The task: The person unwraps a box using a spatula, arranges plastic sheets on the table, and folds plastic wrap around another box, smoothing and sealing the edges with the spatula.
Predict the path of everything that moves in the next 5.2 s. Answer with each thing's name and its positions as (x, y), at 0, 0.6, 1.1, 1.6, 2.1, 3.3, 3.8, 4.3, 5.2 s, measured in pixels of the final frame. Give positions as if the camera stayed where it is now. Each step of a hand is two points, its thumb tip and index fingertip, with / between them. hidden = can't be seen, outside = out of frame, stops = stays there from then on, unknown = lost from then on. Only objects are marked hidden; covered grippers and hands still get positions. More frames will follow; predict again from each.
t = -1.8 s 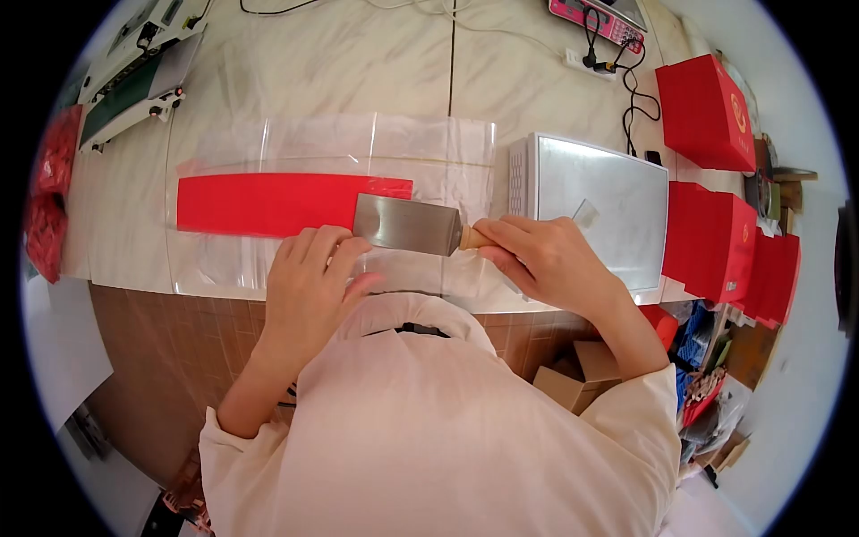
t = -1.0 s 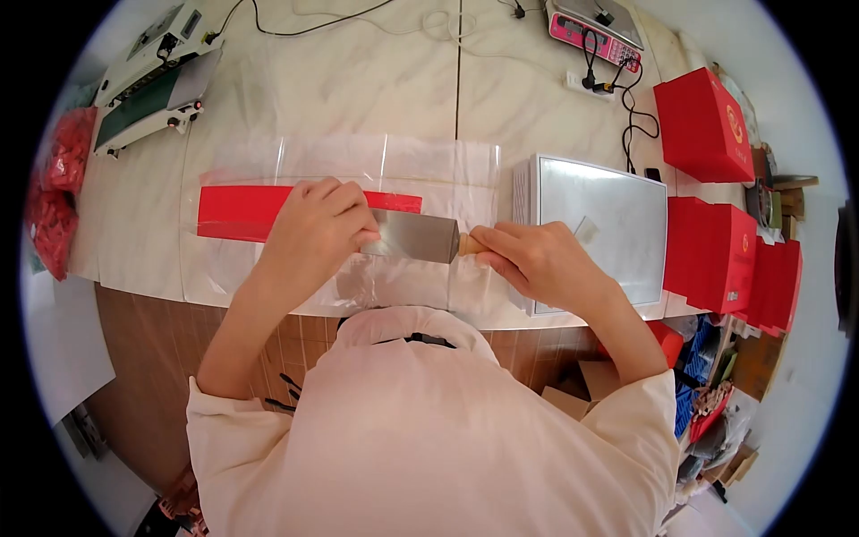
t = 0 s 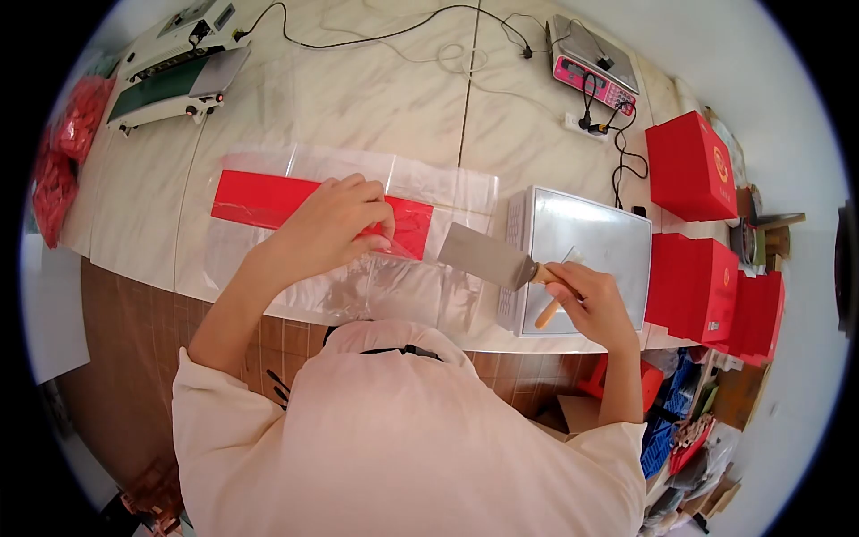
red gift box in clear plastic wrap: (302, 208) (304, 206) (306, 205) (326, 213) (326, 213) (326, 213) (331, 209) (441, 206) (347, 230)
metal spatula with wooden handle: (494, 259) (428, 263) (431, 228) (431, 210) (437, 210) (598, 246) (602, 300) (582, 292) (582, 292)
left hand: (378, 247)/(378, 237) (388, 219)/(376, 210) (376, 201)/(367, 195) (387, 194)/(409, 161) (395, 172)/(397, 165) (223, 160)/(222, 155) (211, 194)/(225, 182) (301, 186)/(326, 162) (426, 322)/(386, 304)
right hand: (546, 288)/(546, 272) (481, 289)/(480, 273) (493, 254)/(489, 241) (485, 240)/(485, 229) (488, 243)/(485, 230) (627, 275)/(619, 274) (594, 318)/(601, 324) (515, 247)/(501, 227) (221, 185)/(223, 198)

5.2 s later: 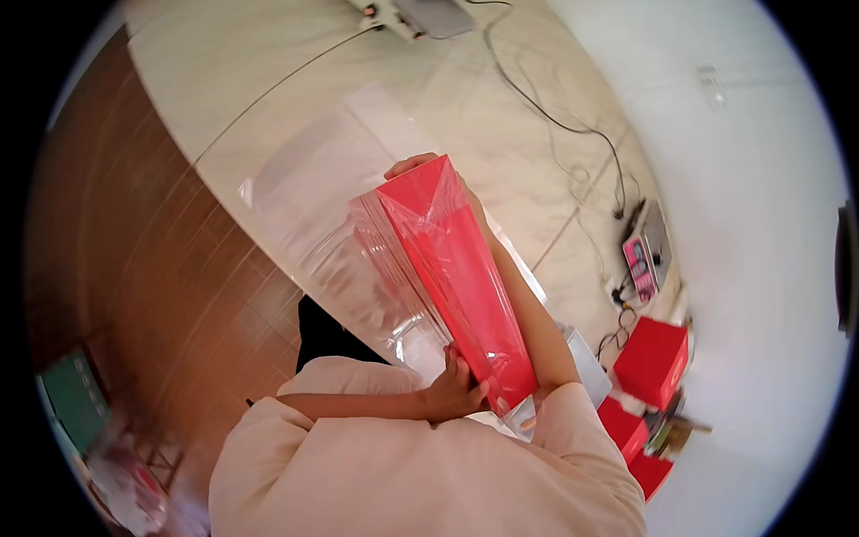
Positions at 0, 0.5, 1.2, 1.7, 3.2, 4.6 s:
red gift box in clear plastic wrap: (459, 279) (429, 288) (443, 283) (429, 291) (473, 311) (418, 276)
left hand: (488, 397)/(491, 379) (458, 387)/(453, 344) (519, 388)/(526, 367) (492, 391)/(493, 385) (543, 391)/(532, 381) (484, 343)/(498, 342)
right hand: (435, 166)/(410, 169) (423, 172)/(383, 182) (535, 399)/(534, 412) (541, 396)/(540, 404) (549, 409)/(558, 405) (536, 388)/(544, 378)

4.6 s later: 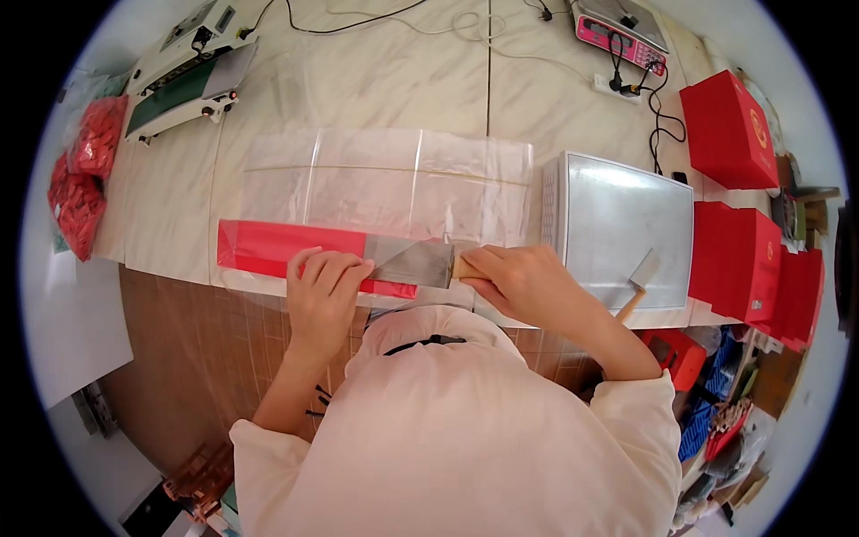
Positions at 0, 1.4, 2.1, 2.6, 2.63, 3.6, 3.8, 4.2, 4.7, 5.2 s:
red gift box in clear plastic wrap: (315, 252) (307, 262) (311, 259) (292, 253) (288, 252) (288, 250) (296, 247) (310, 254) (329, 251) (317, 250)
metal spatula with wooden handle: (419, 262) (423, 260) (400, 283) (408, 283) (411, 282) (388, 303) (390, 299) (409, 285) (397, 314) (308, 250)
left hand: (358, 274)/(364, 265) (378, 324)/(374, 304) (367, 316)/(371, 303) (367, 280)/(355, 275) (368, 278)/(355, 274) (381, 271)/(366, 268) (369, 254)/(361, 247) (269, 207)/(276, 205) (197, 262)/(218, 235) (226, 256)/(252, 230)
right hand: (470, 281)/(472, 263) (474, 283)/(479, 272) (452, 307)/(455, 292) (451, 300)/(461, 290) (458, 300)/(467, 289) (438, 321)/(449, 309) (440, 323)/(451, 310) (457, 317)/(470, 310) (449, 342)/(458, 329) (342, 270)/(348, 259)

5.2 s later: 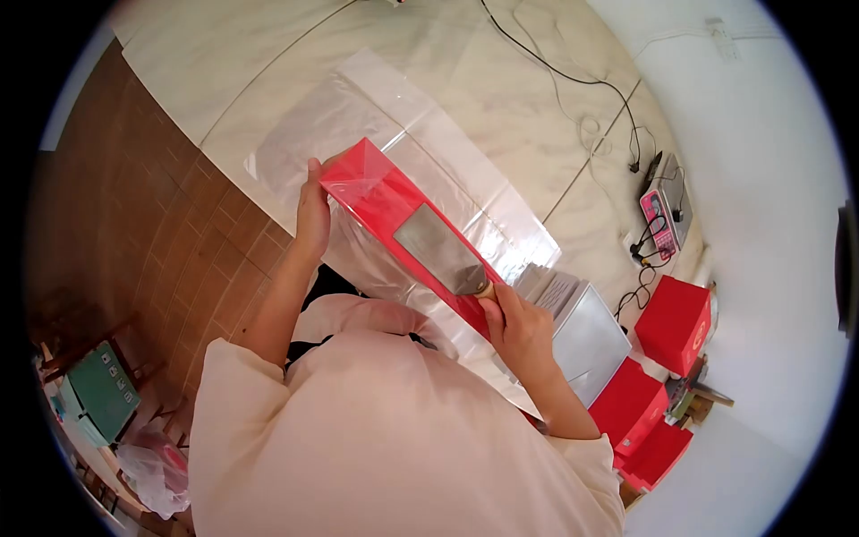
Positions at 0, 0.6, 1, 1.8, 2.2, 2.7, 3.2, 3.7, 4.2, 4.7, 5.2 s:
red gift box in clear plastic wrap: (409, 235) (412, 237) (411, 215) (399, 218) (410, 217) (419, 241) (412, 251) (390, 235) (481, 303) (467, 289) (423, 245)
metal spatula with wooden handle: (444, 252) (446, 201) (395, 238) (390, 209) (360, 184) (455, 283) (482, 320) (508, 336) (581, 351) (573, 360) (572, 362)
left hand: (304, 160)/(345, 154) (311, 155)/(360, 152) (313, 156)/(360, 151) (311, 153)/(355, 147) (318, 156)/(364, 156) (319, 147)/(357, 125) (350, 148)/(370, 126) (353, 146)/(368, 126) (489, 344)/(511, 320) (456, 366)/(477, 361) (322, 192)/(324, 189)
right hand: (481, 302)/(491, 296) (479, 244)/(488, 244) (426, 280)/(442, 273) (419, 253)/(432, 252) (381, 227)/(408, 225) (479, 330)/(494, 330) (507, 365)/(521, 367) (527, 376)/(534, 374) (576, 374)/(566, 382) (564, 373)/(575, 378) (422, 288)/(448, 221)

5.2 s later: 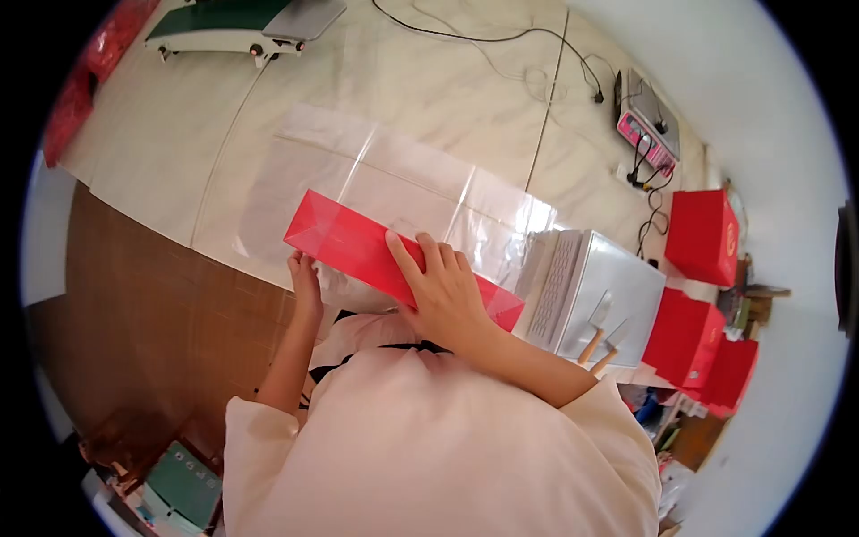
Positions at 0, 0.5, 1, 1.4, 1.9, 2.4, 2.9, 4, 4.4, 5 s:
red gift box in clear plastic wrap: (400, 262) (456, 202) (585, 236) (533, 214) (600, 162) (600, 142) (584, 118) (618, 126) stops
clear plastic sheet: (409, 215) (409, 215) (409, 215) (409, 215) (409, 215) (409, 215) (427, 243) (419, 247) (409, 242) (398, 226)
left hand: (301, 249)/(305, 244) (370, 208)/(394, 210) (540, 185)/(560, 137) (525, 205)/(519, 156) (450, 168)/(453, 179) (384, 176)/(390, 182) (361, 161)/(356, 150) (388, 140)/(363, 111) (336, 127)/(326, 125) (335, 109)/(336, 119)
right hand: (403, 304)/(396, 237) (512, 182)/(525, 143) (567, 267)/(552, 254) (573, 260)/(552, 248) (654, 162)/(666, 153) (625, 128)/(644, 117) (619, 95)/(637, 88) (642, 101)/(660, 101) (568, 110)/(579, 96) (397, 86)/(399, 94)

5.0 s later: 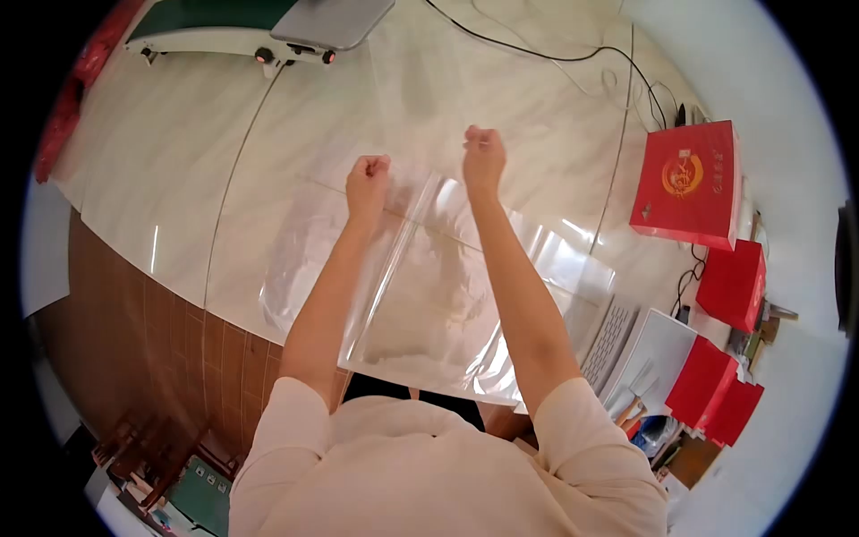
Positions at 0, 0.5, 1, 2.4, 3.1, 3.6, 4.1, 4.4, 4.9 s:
clear plastic sheet: (450, 282) (451, 285) (458, 300) (489, 329) (512, 348) (492, 341) (497, 351) (484, 342) (470, 318)
left hand: (384, 155)/(385, 166) (344, 305)/(347, 315) (340, 326)/(341, 333) (327, 298)/(323, 305) (313, 290)/(315, 299) (319, 295)/(319, 302) (296, 286)/(297, 295) (280, 288)/(280, 293) (285, 283)/(284, 291)
right hand: (470, 129)/(470, 136) (525, 357)/(505, 359) (529, 373)/(521, 368) (395, 298)/(420, 278) (486, 315)/(497, 315) (424, 249)/(440, 249) (527, 286)/(526, 297) (565, 304)/(574, 300) (490, 288)/(519, 272)

